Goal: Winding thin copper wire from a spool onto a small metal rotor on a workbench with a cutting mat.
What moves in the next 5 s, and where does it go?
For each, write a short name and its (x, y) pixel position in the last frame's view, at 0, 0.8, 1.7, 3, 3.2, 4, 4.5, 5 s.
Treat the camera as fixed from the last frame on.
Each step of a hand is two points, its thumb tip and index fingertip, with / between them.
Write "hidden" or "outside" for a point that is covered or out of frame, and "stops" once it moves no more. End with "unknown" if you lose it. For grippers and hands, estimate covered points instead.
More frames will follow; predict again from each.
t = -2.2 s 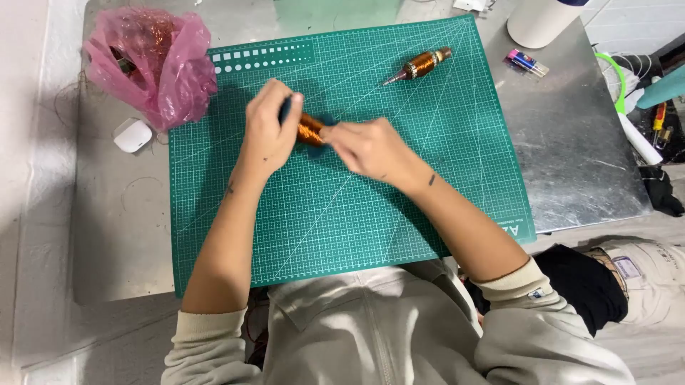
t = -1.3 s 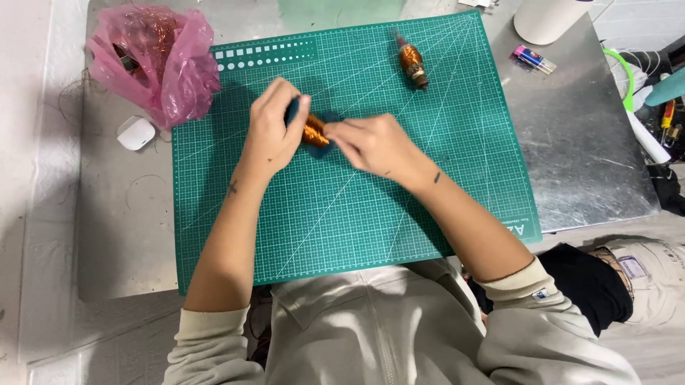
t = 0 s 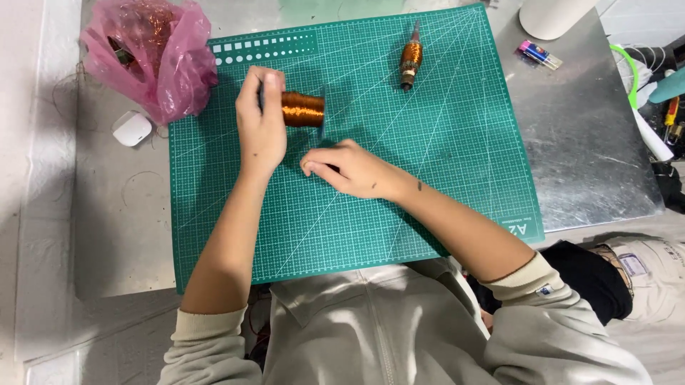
blue spool of copper wire: (298, 109) (301, 109) (297, 109) (301, 124) (287, 101) (297, 106) (300, 126) (302, 147)
left hand: (269, 73)/(279, 94) (271, 78)/(284, 92) (278, 75)/(278, 91) (266, 81)/(284, 107) (254, 70)/(265, 86) (271, 73)/(277, 89) (271, 82)/(285, 109) (307, 112)/(301, 128)
right hand: (309, 163)/(302, 176) (314, 152)/(310, 164) (319, 152)/(315, 155) (323, 140)/(314, 151) (306, 156)/(303, 157) (310, 149)/(302, 159) (322, 136)/(316, 147) (342, 106)/(326, 110)

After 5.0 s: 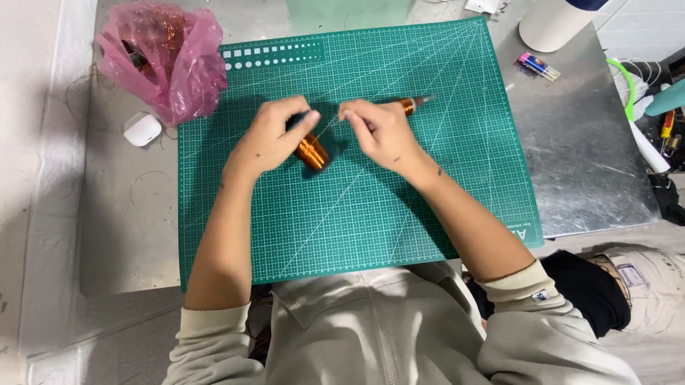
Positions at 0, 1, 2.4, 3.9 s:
blue spool of copper wire: (309, 150) (310, 149) (327, 157) (329, 152)
left hand: (315, 115)/(309, 132) (300, 103)/(307, 127) (329, 114)/(330, 135) (335, 120)/(327, 132)
right hand: (349, 111)/(334, 114) (333, 138)/(327, 148) (345, 118)/(335, 134) (345, 121)/(330, 126)

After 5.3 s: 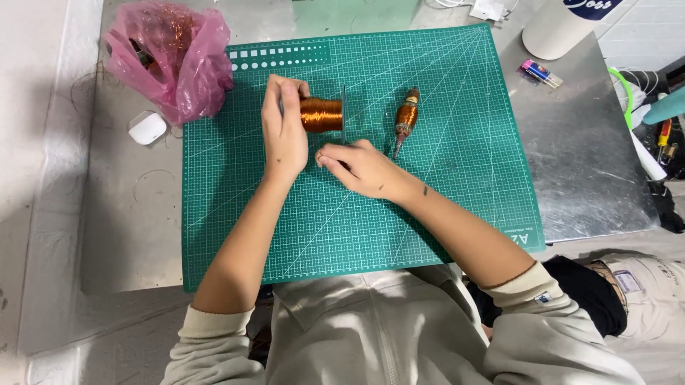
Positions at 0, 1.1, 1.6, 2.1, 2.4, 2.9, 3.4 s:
blue spool of copper wire: (318, 114) (338, 131) (342, 153) (317, 113) (332, 152) (316, 119) (315, 135)
left hand: (283, 84)/(302, 98) (339, 107)/(321, 115) (335, 121)/(342, 135) (302, 88)/(303, 100) (329, 113)/(332, 136) (297, 87)/(302, 103) (288, 90)/(305, 113)
right hand: (323, 156)/(318, 169) (356, 124)/(341, 128) (370, 102)/(354, 111) (329, 159)/(315, 166) (358, 117)/(349, 127) (332, 154)/(321, 163) (336, 141)/(329, 154)

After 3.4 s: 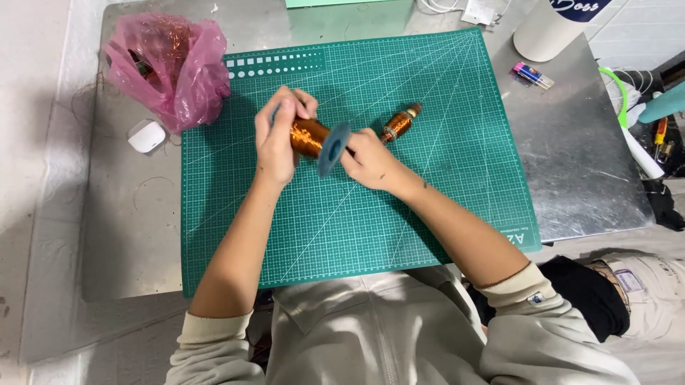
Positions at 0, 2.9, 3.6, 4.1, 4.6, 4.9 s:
blue spool of copper wire: (311, 139) (290, 123) (226, 101) (151, 95) (214, 97) (256, 105)
small copper-wound metal rotor: (399, 124) (399, 124) (399, 120) (458, 80) (462, 85) (462, 85)
left hand: (285, 96)/(302, 118) (260, 87)/(283, 107) (192, 73)/(209, 84) (102, 84)/(132, 98) (165, 69)/(184, 81) (216, 74)/(241, 89)
right hand: (333, 145)/(326, 158) (456, 326)/(446, 355) (411, 121)/(400, 104) (474, 91)/(469, 62) (313, 137)/(307, 89) (279, 141)/(273, 134)

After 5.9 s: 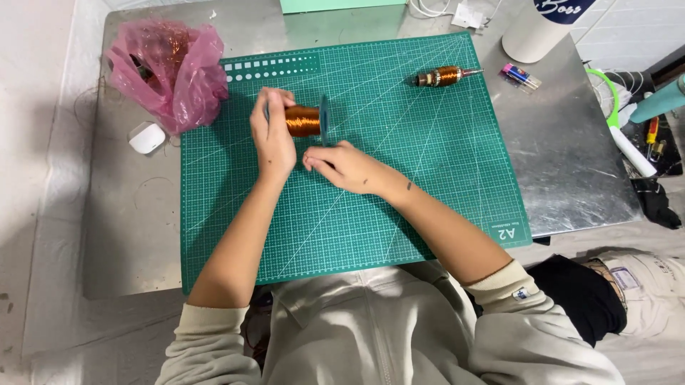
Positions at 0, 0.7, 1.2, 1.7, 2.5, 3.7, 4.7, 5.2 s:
blue spool of copper wire: (301, 121) (306, 137) (323, 144) (300, 121) (289, 116) (300, 139) (306, 134) (293, 121)
left hand: (272, 95)/(291, 110) (278, 98)/(300, 117) (320, 113)/(315, 127) (270, 92)/(283, 108) (260, 86)/(273, 101) (277, 96)/(291, 121) (301, 101)/(296, 119) (269, 85)/(274, 108)
right hand: (312, 156)/(304, 168) (331, 143)/(326, 156) (343, 129)/(333, 136) (319, 157)/(312, 163) (315, 157)/(308, 167) (332, 142)/(332, 154) (329, 148)/(320, 157) (312, 168)/(306, 179)

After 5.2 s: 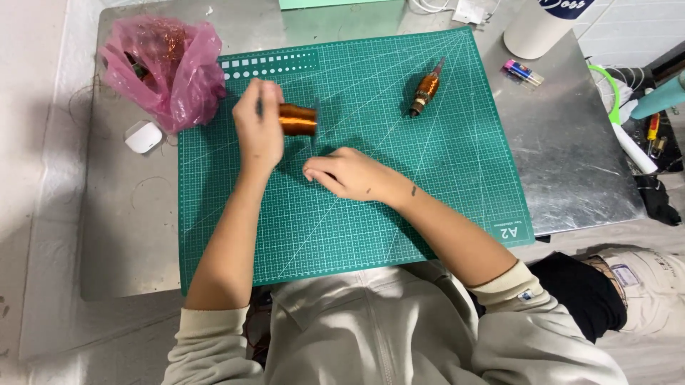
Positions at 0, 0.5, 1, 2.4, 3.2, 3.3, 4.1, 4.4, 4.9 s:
blue spool of copper wire: (294, 119) (307, 150) (315, 153) (304, 116) (284, 119) (286, 114) (308, 126) (301, 115) (315, 134)
left hand: (271, 82)/(276, 106) (298, 105)/(306, 131) (317, 111)/(312, 133) (287, 88)/(276, 112) (251, 89)/(271, 107) (256, 84)/(267, 103) (289, 141)/(290, 109) (308, 96)/(280, 106) (308, 103)/(306, 118)
right hand: (314, 166)/(308, 178) (328, 140)/(327, 153) (341, 125)/(333, 136) (320, 155)/(319, 162) (314, 163)/(307, 169) (314, 164)/(309, 169) (333, 140)/(331, 155) (326, 141)/(324, 150) (341, 135)/(331, 141)

